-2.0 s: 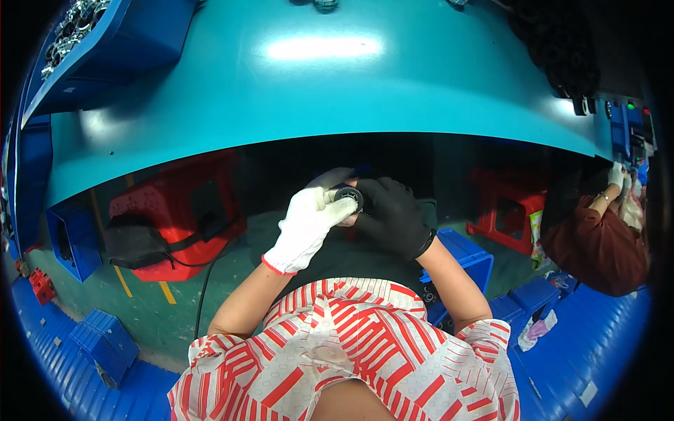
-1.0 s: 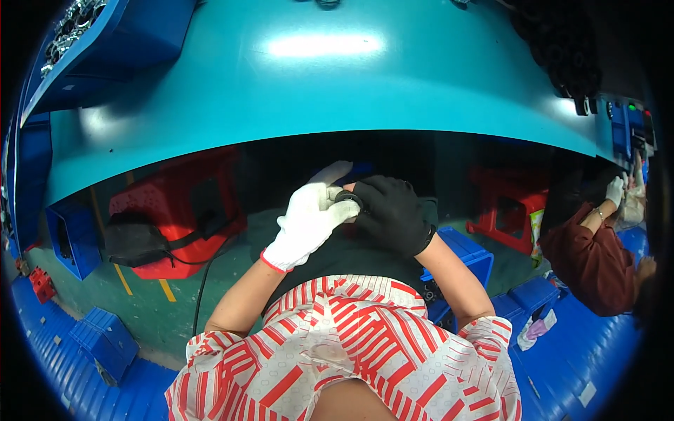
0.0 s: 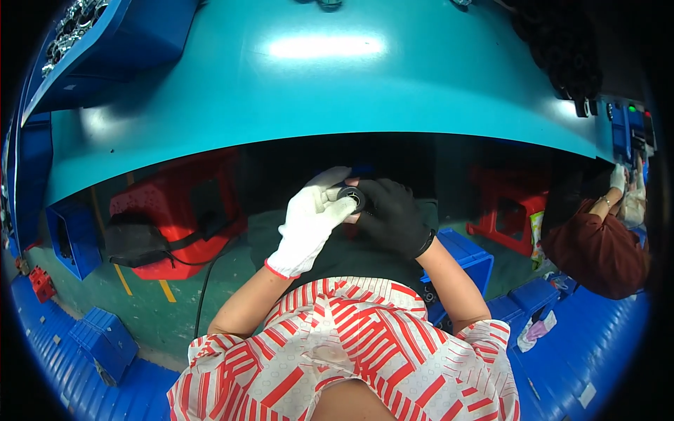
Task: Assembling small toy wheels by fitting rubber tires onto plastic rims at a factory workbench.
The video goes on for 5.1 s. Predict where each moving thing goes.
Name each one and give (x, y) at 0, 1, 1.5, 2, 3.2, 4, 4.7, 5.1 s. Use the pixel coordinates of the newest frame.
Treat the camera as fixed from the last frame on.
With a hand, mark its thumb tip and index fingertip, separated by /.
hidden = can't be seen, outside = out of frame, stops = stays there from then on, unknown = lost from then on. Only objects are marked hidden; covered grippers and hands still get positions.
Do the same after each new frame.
left hand: (352, 199)/(346, 171) (354, 208)/(351, 200) (345, 196)/(345, 169) (343, 197)/(345, 174) (340, 195)/(348, 184) (341, 197)/(345, 174) (362, 233)/(348, 182) (357, 223)/(350, 182)
right hand: (348, 217)/(354, 184) (352, 219)/(351, 191) (356, 214)/(358, 182) (360, 198)/(351, 184) (353, 216)/(353, 180) (359, 200)/(354, 184) (376, 192)/(342, 201) (368, 193)/(344, 208)

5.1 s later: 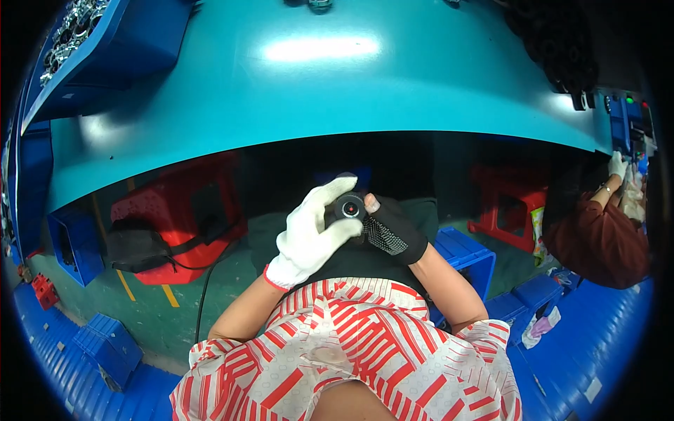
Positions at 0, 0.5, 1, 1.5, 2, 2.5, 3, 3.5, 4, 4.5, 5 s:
assembled toy wheel with black tire and chrome rim: (350, 208) (346, 204) (346, 204) (346, 202) (348, 201) (345, 201) (346, 203) (344, 201) (312, 70) (291, 45) (281, 46)
left hand: (357, 223)/(349, 183) (351, 208)/(337, 180) (352, 214)/(345, 183) (341, 198)/(339, 177) (327, 188)/(342, 188) (329, 190)/(341, 188) (327, 189)/(350, 176) (325, 186)/(349, 177) (330, 179)/(353, 166) (337, 183)/(357, 170) (341, 177)/(358, 167)
right hand: (367, 193)/(344, 208) (352, 207)/(352, 193) (353, 203)/(350, 196) (352, 220)/(348, 187) (350, 221)/(349, 185) (348, 218)/(347, 183) (347, 222)/(349, 188) (347, 221)/(352, 186) (319, 108)/(322, 46) (291, 74)/(304, 36) (285, 73)/(289, 44)

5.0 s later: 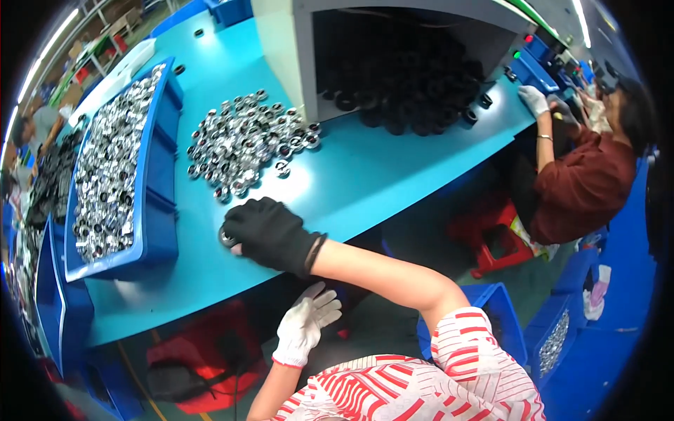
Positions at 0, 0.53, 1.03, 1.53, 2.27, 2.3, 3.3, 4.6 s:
black rubber tire: hidden hidden (337, 231) (324, 299) (319, 300) (319, 300) (320, 306) (304, 300)
chrome plastic rim: (282, 168) (282, 168) (282, 168) (282, 168) (282, 168) (282, 168) (282, 168) (296, 188)
left hand: (307, 298)/(323, 286) (316, 291)/(330, 281) (311, 291)/(327, 279) (313, 308)/(312, 288) (318, 311)/(322, 292) (317, 310)/(321, 292) (307, 312)/(320, 294) (285, 303)/(309, 286)
right hand: (241, 247)/(236, 231) (367, 128)/(368, 116) (343, 253)/(344, 214) (331, 316)/(326, 283) (331, 311)/(327, 289) (330, 311)/(327, 289) (332, 317)/(324, 294) (303, 193)/(302, 180)

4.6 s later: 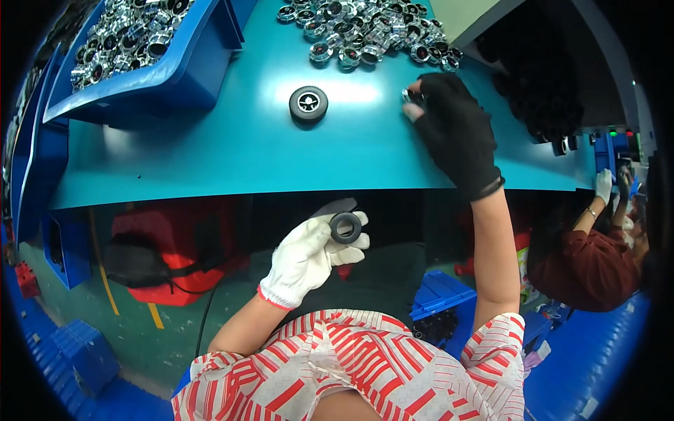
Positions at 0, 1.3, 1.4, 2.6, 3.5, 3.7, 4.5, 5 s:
black rubber tire: (345, 227) (355, 245) (353, 244) (351, 242) stops
chrome plastic rim: (413, 97) (374, 243) (373, 244) (366, 245) (355, 247) (351, 246) stops
left hand: (325, 224)/(354, 212) (342, 246)/(362, 221) (344, 247)/(361, 221) (353, 259)/(343, 217) (342, 240)/(361, 228) (356, 249)/(362, 232) (355, 251)/(352, 231) (352, 244)/(350, 231)
right hand: (414, 107)/(421, 93) (374, 257)/(377, 232) (372, 256)/(375, 232) (367, 259)/(371, 235) (361, 255)/(362, 237) (360, 258)/(359, 241) (356, 256)/(356, 234) (358, 250)/(355, 226)

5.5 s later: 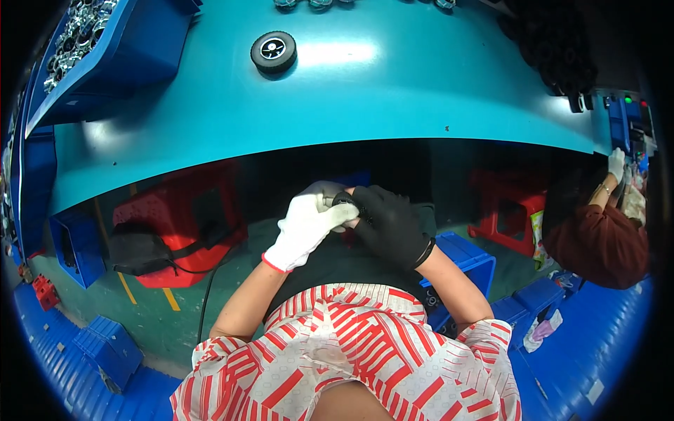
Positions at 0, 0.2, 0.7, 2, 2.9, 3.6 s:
left hand: (353, 208)/(354, 208) (353, 208)/(354, 200) (353, 210)/(352, 200) (354, 214)/(344, 190) (356, 218)/(350, 195) (356, 217)/(351, 197)
right hand: (356, 219)/(352, 191) (356, 218)/(356, 187) (352, 222)/(349, 195) (346, 232)/(346, 200) (352, 229)/(353, 203) (354, 225)/(352, 196)

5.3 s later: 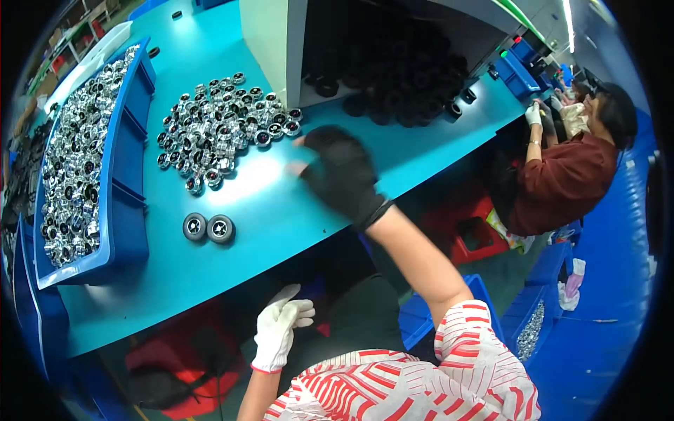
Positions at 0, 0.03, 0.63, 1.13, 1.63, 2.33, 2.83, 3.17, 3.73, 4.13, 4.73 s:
black rubber tire: hidden hidden (328, 281) (315, 314) (308, 304) (309, 306) (309, 306) (305, 302) stops
chrome plastic rim: hidden hidden hidden hidden hidden hidden hidden hidden hidden (292, 198) (308, 180)
left hand: (295, 303)/(295, 289) (297, 303)/(296, 289) (306, 307)/(295, 286) (330, 327)/(304, 296) (301, 314)/(299, 292) (300, 315)/(299, 294) (315, 314)/(308, 291) (306, 310)/(301, 287) (298, 309)/(295, 285) stops
right hand: (292, 171)/(301, 146) (310, 154)/(318, 132) (343, 274)/(328, 274) (328, 298)/(317, 313) (316, 318)/(310, 292) (316, 320)/(308, 291) (319, 319)/(304, 298) (254, 200)/(243, 183) (268, 204)/(259, 189) (293, 205)/(288, 184) (302, 168)/(303, 163)

